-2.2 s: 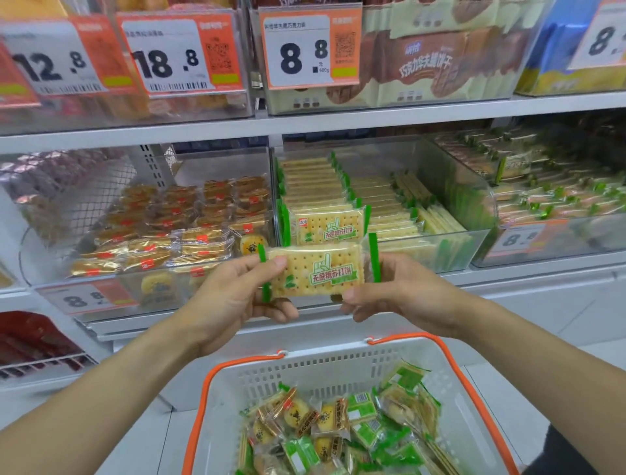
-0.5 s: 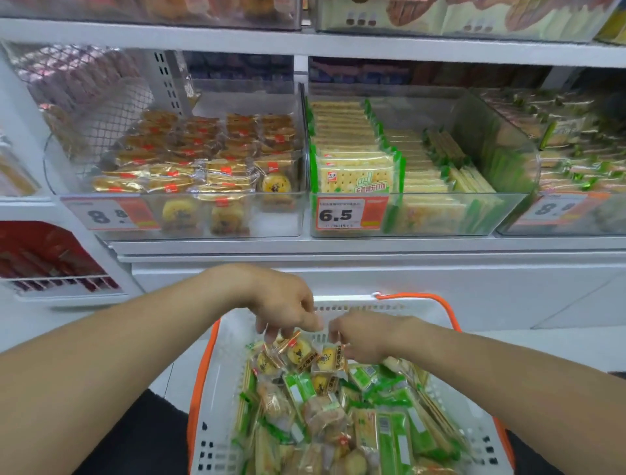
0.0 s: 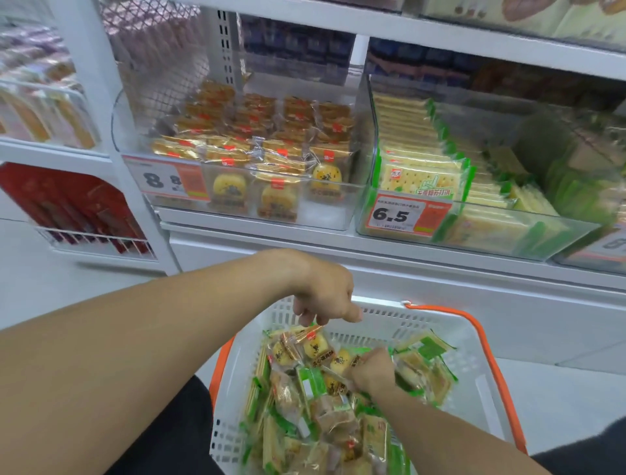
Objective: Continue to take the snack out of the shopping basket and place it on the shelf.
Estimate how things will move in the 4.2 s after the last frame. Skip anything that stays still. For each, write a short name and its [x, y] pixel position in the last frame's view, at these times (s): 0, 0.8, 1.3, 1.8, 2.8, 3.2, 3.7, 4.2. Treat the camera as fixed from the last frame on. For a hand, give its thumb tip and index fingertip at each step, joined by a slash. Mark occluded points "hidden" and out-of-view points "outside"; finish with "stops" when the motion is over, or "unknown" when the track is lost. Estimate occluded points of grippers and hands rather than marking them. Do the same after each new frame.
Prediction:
yellow pastry in clear and gold wrapper: [339, 364] [382, 272] [376, 271] [387, 249] [393, 213] [339, 132] [326, 157] [322, 180]
left hand: [361, 311]/[333, 311] [366, 258]/[335, 276] [351, 256]/[351, 266] [357, 227]/[352, 225] [363, 133]/[361, 141] [319, 195]/[300, 162] [308, 191]/[287, 176] [307, 199]/[291, 166]
right hand: [348, 378]/[363, 369] [397, 278]/[406, 255] [395, 270]/[405, 272] [418, 277]/[421, 249] [393, 219]/[405, 191] [340, 140]/[351, 116] [343, 150]/[337, 136] [319, 171]/[326, 145]

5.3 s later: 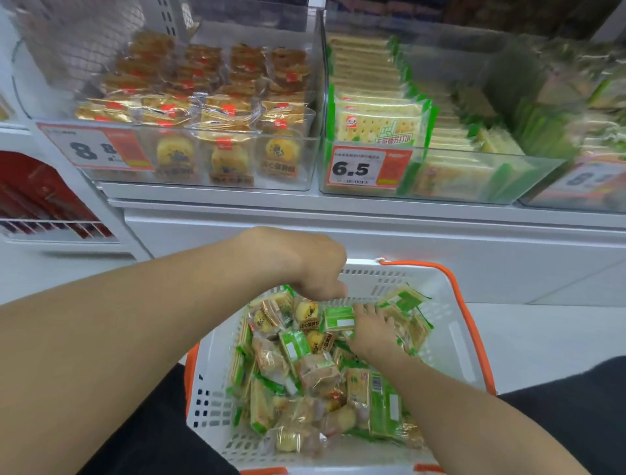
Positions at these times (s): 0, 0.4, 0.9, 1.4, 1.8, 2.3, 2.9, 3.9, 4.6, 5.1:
green-edged cracker packet: [339, 318] [333, 321] [357, 296] [375, 222] [433, 115] [465, 72] [432, 64] stops
yellow pastry in clear and gold wrapper: [307, 312] [307, 312] [307, 312] [307, 312] [307, 312] [307, 312] [307, 312] [307, 312] [307, 312] [322, 316]
left hand: [348, 286]/[325, 279] [343, 285]/[316, 280] [336, 294]/[331, 260] [361, 227]/[350, 223] [327, 136]/[333, 109] [356, 180]/[350, 124] [348, 208]/[343, 153] [371, 200]/[366, 198] [326, 280]/[309, 278] [325, 280]/[306, 280]
right hand: [351, 336]/[356, 305] [360, 324]/[354, 319] [363, 275]/[358, 279] [399, 228]/[382, 208] [465, 127]/[445, 108] [479, 87]/[489, 89] [467, 53]/[469, 65] [442, 75]/[447, 72] [325, 333]/[315, 298] [323, 324]/[322, 306]

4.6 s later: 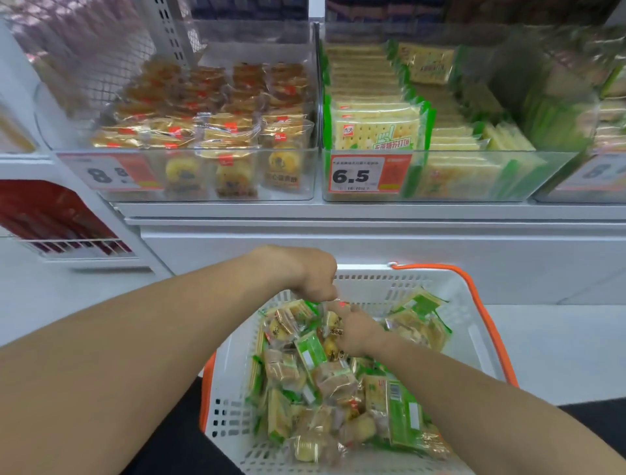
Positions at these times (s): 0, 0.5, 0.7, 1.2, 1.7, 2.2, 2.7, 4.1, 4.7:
yellow pastry in clear and gold wrapper: [335, 320] [335, 323] [342, 328] [351, 258] [361, 252] [349, 229] [277, 100] [286, 167] [286, 167]
green-edged cracker packet: [372, 337] [372, 337] [372, 337] [372, 337] [372, 337] [372, 337] [372, 337] [372, 337] [362, 329]
left hand: [333, 287]/[316, 285] [332, 288]/[313, 288] [332, 289]/[308, 293] [358, 227]/[357, 256] [368, 239]/[373, 239] [304, 138]/[306, 161] [243, 174]/[235, 129] [274, 150]/[276, 156] [328, 267]/[309, 271]
right hand: [337, 339]/[327, 305] [336, 330]/[334, 313] [347, 320]/[340, 309] [362, 265]/[354, 233] [380, 225]/[373, 217] [370, 223]/[366, 205] [291, 108]/[288, 81] [309, 187]/[324, 196] [369, 340]/[369, 307]

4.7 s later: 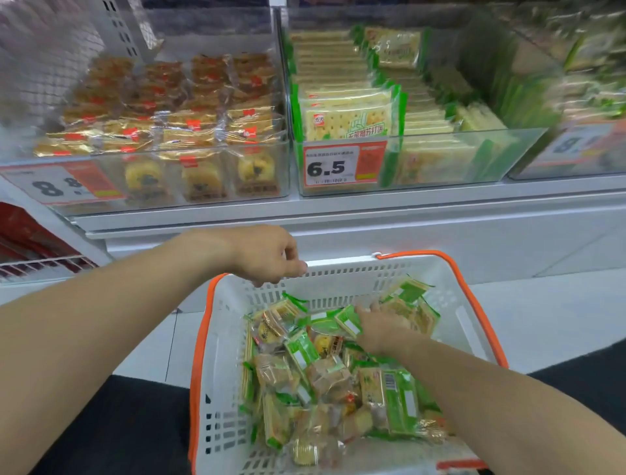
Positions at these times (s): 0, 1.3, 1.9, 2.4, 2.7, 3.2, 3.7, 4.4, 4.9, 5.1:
green-edged cracker packet: [352, 322] [357, 275] [433, 118] [424, 62] [402, 52] [389, 52] [405, 51] stops
green-edged cracker packet: hidden hidden hidden hidden hidden hidden [397, 310] [397, 310] [406, 325] [387, 294]
left hand: [311, 264]/[292, 270] [316, 239]/[313, 242] [308, 142]/[327, 132] [343, 193]/[357, 163] [348, 187]/[352, 173] [346, 191]/[347, 181] [364, 194]/[369, 191] [367, 296]/[351, 285] [374, 280]/[362, 276] [385, 274]/[373, 236]
right hand: [360, 333]/[357, 300] [361, 275]/[349, 257] [443, 99]/[453, 77] [434, 73]/[445, 53] [427, 47]/[415, 35] [397, 79]/[406, 25] [451, 42]/[435, 32] [407, 348]/[391, 322] [399, 301]/[398, 295] [403, 262]/[383, 234]

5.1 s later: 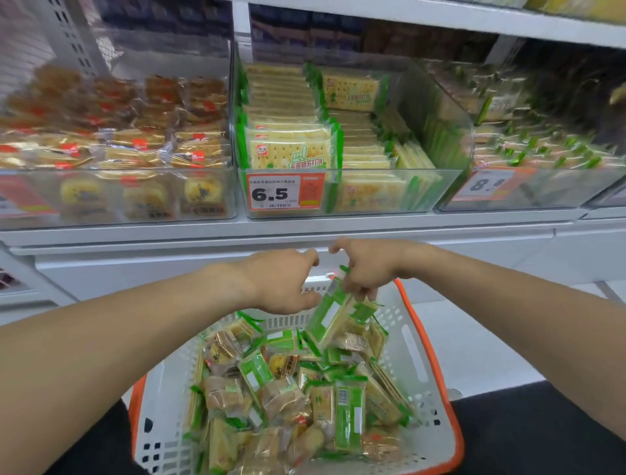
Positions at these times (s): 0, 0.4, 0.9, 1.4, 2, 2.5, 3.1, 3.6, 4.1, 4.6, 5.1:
green-edged cracker packet: [331, 313] [326, 277] [341, 254] [308, 206] [308, 253] [379, 159] [358, 94] [343, 92] [351, 92] stops
left hand: [324, 294]/[317, 258] [329, 294]/[322, 284] [344, 272]/[339, 263] [302, 221]/[293, 206] [315, 221]/[309, 226] [299, 194]/[299, 147] [292, 219]/[296, 154] [292, 217]/[297, 154] [296, 201]/[301, 180] [274, 284]/[258, 287] [265, 287]/[244, 289]
right hand: [344, 283]/[328, 256] [333, 230]/[330, 242] [350, 237]/[337, 211] [343, 215]/[335, 198] [317, 253]/[308, 225] [373, 144]/[359, 151] [366, 88]/[364, 71] [371, 90]/[346, 73] [375, 99]/[365, 97] [274, 349]/[279, 349] [229, 346]/[234, 343]

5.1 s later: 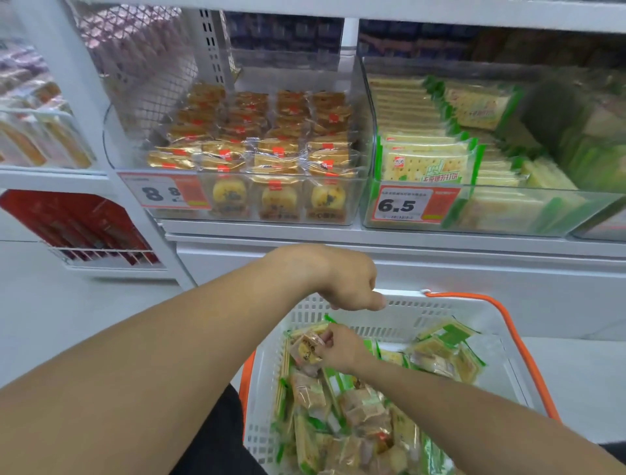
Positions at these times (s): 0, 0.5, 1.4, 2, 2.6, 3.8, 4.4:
yellow pastry in clear and gold wrapper: [309, 350] [380, 293] [444, 238] [400, 257] [317, 128] [195, 69] [195, 69]
left hand: [387, 298]/[357, 296] [395, 298]/[383, 253] [418, 236]/[404, 253] [389, 222]/[375, 214] [229, 145]/[231, 155] [208, 156]/[213, 169] [307, 249]/[289, 259]
right hand: [319, 347]/[325, 345] [403, 287]/[402, 291] [459, 273]/[450, 261] [432, 301]/[425, 243] [312, 148]/[335, 126] [226, 80]/[219, 76] [348, 292]/[347, 295]

